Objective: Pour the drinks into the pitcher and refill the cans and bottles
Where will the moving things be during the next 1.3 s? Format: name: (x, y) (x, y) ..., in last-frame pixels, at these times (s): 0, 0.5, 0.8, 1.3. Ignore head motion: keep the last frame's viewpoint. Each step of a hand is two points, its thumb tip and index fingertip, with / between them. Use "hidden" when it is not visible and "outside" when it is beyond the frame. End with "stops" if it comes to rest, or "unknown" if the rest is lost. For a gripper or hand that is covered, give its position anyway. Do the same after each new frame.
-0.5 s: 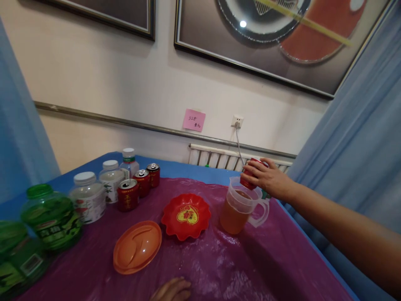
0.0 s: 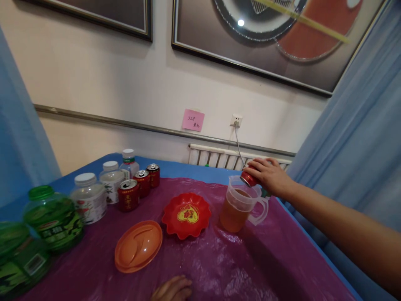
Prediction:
red drink can: (252, 176) (210, 216) (168, 256) (113, 217)

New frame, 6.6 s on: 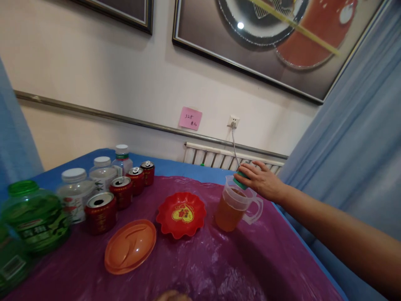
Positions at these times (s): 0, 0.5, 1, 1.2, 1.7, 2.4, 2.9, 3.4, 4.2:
short teal can: (242, 178) (244, 178) (244, 183) (191, 246) (101, 265) (78, 248) (81, 245) stops
orange pitcher lid: (130, 246) (130, 246) (130, 246) (130, 246) (130, 246) (134, 254) (136, 254) (244, 201) (263, 181)
right hand: (246, 179)/(236, 177) (251, 178)/(238, 177) (235, 193)/(243, 174) (183, 267)/(195, 227) outside/(163, 273) (154, 274)/(144, 269) (151, 278)/(145, 284) (246, 221)/(244, 220) (249, 194)/(269, 165)

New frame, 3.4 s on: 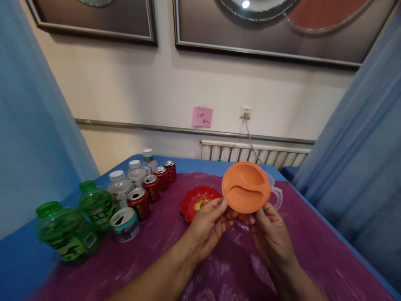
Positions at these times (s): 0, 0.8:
orange pitcher lid: (246, 187) (273, 168)
left hand: (231, 201)/(232, 201) (261, 179)/(259, 175)
right hand: (256, 208)/(255, 207) (263, 183)/(282, 151)

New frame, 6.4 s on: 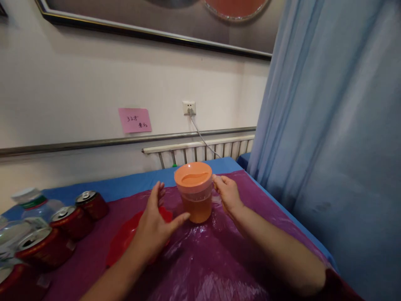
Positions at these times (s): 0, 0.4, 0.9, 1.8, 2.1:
orange pitcher lid: (193, 176) (200, 182) (202, 181) (196, 182) (200, 185)
clear plastic pitcher: (197, 197) (205, 207) (207, 207) (202, 205) (203, 209)
left hand: (185, 212)/(160, 184) (209, 204)/(189, 181) (208, 201)/(190, 182) (206, 201)/(187, 180) (207, 205)/(189, 183)
right hand: (213, 175)/(220, 187) (222, 178)/(228, 193) (233, 176)/(222, 193) (241, 190)/(244, 181) (242, 187)/(244, 179)

